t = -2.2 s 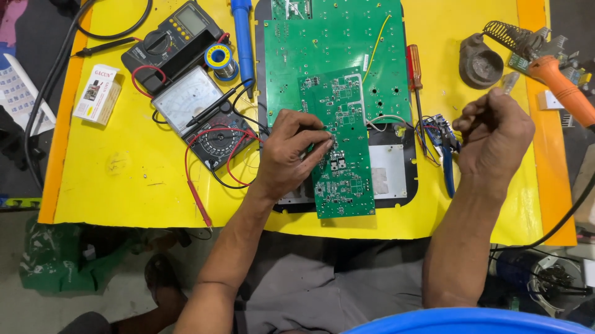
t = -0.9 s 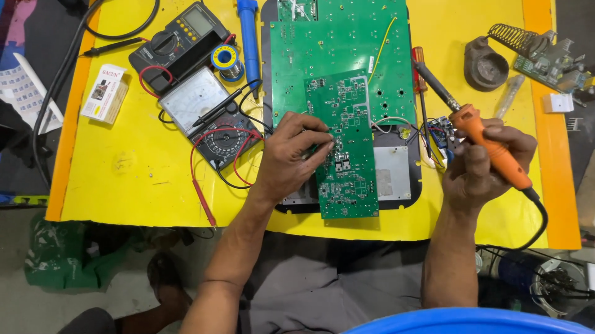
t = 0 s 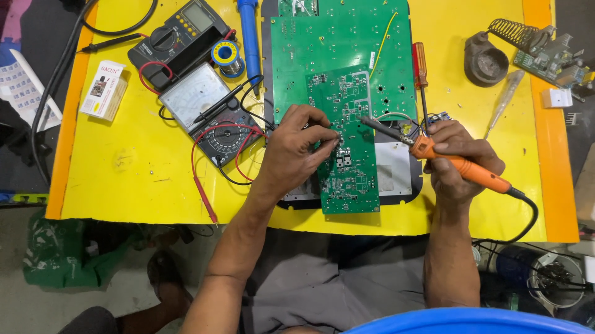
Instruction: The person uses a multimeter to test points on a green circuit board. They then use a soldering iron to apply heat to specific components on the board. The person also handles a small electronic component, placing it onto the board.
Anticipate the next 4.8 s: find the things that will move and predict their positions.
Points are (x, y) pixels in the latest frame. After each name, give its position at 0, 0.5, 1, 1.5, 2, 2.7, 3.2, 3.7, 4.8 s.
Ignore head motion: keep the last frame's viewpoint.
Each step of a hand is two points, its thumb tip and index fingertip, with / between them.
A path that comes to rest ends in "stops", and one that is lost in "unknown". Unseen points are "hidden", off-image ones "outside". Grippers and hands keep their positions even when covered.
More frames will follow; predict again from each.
orange soldering iron: (426, 148) (408, 178) (403, 173) (399, 171) (399, 170) (395, 172) (402, 176) (400, 173) (577, 118)
right hand: (437, 158)/(444, 150) (421, 181)/(429, 182) (415, 174)/(420, 175) (412, 172)/(417, 173) (415, 171)/(422, 172) (403, 174)/(415, 178) (419, 178)/(425, 179) (414, 172)/(422, 178) outside/(594, 124)

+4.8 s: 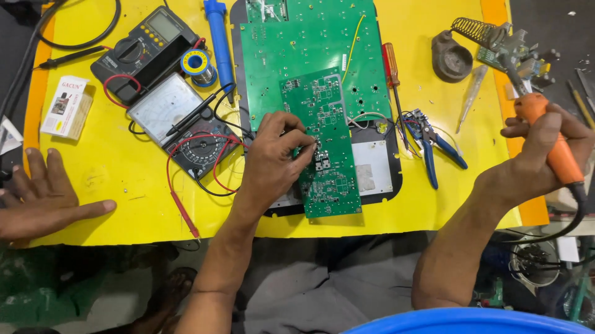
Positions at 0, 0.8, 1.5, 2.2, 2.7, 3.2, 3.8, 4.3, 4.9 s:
orange soldering iron: (533, 108) (512, 71) stops
left hand: (317, 142)/(309, 143) (308, 136)/(309, 121) (312, 136)/(287, 88) (313, 136)/(292, 90) (313, 136)/(292, 90) (302, 132)/(293, 96) (316, 137)/(298, 101) stops
right hand: (551, 119)/(550, 113) (498, 87)/(484, 89) (345, 125)/(348, 108) (344, 125)/(349, 109) (344, 126)/(349, 108) (345, 135)/(345, 122) stops

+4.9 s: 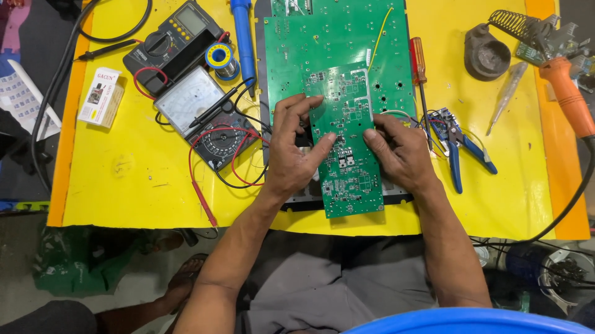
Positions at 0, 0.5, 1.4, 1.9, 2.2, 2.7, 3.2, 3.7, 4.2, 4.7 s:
left hand: (333, 136)/(317, 98) (336, 133)/(317, 95) (327, 131)/(318, 100) (336, 141)/(333, 133) (332, 139)/(335, 134) (319, 137)/(326, 124) (319, 135)/(323, 126) (329, 141)/(334, 131) (332, 140)/(339, 134) (332, 141)/(339, 135)

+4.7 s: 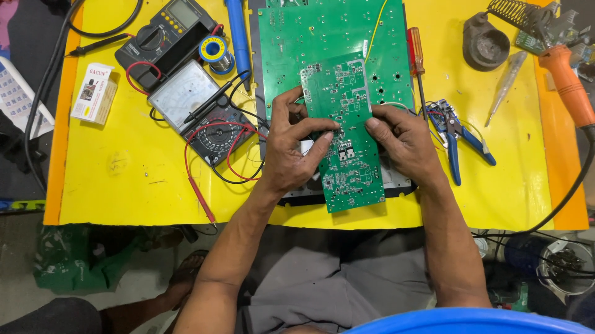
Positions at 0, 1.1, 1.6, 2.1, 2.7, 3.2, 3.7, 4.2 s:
orange soldering iron: (556, 58) (556, 58) (556, 58) (556, 58) (578, 80) (362, 201) (346, 195) (341, 194)
narrow green circuit board: (344, 133) (344, 133) (344, 132) (346, 133) (342, 134) (333, 136) stops
left hand: (330, 133)/(336, 127) (331, 135)/(337, 129) (329, 135)/(337, 130) (325, 134)/(328, 118) (315, 133)/(321, 118) (308, 133)/(315, 117) stops
right hand: (371, 117)/(360, 109) (371, 120)/(362, 111) (371, 119)/(362, 110) (411, 101)/(407, 89) outside/(588, 93) (368, 224)/(376, 210) (354, 215)/(361, 202) (351, 213)/(358, 200)

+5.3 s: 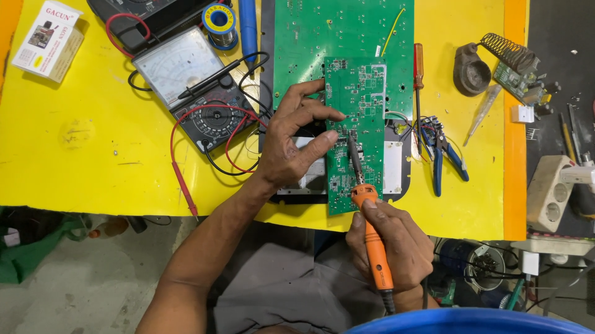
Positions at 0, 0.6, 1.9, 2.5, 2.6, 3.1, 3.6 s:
orange soldering iron: (364, 197) (473, 175) (559, 100) (509, 136) (465, 151) (417, 168) (415, 165)
left hand: (332, 135)/(341, 118) (343, 134)/(343, 118) (350, 130)/(347, 111) (352, 131)/(349, 128) (351, 130)/(347, 129) stops
right hand: (356, 217)/(369, 206) (481, 191)/(493, 186) (571, 108)/(564, 110) (509, 148)/(525, 143) (480, 156)/(485, 155) (427, 172)/(433, 171) (424, 168)/(432, 168)

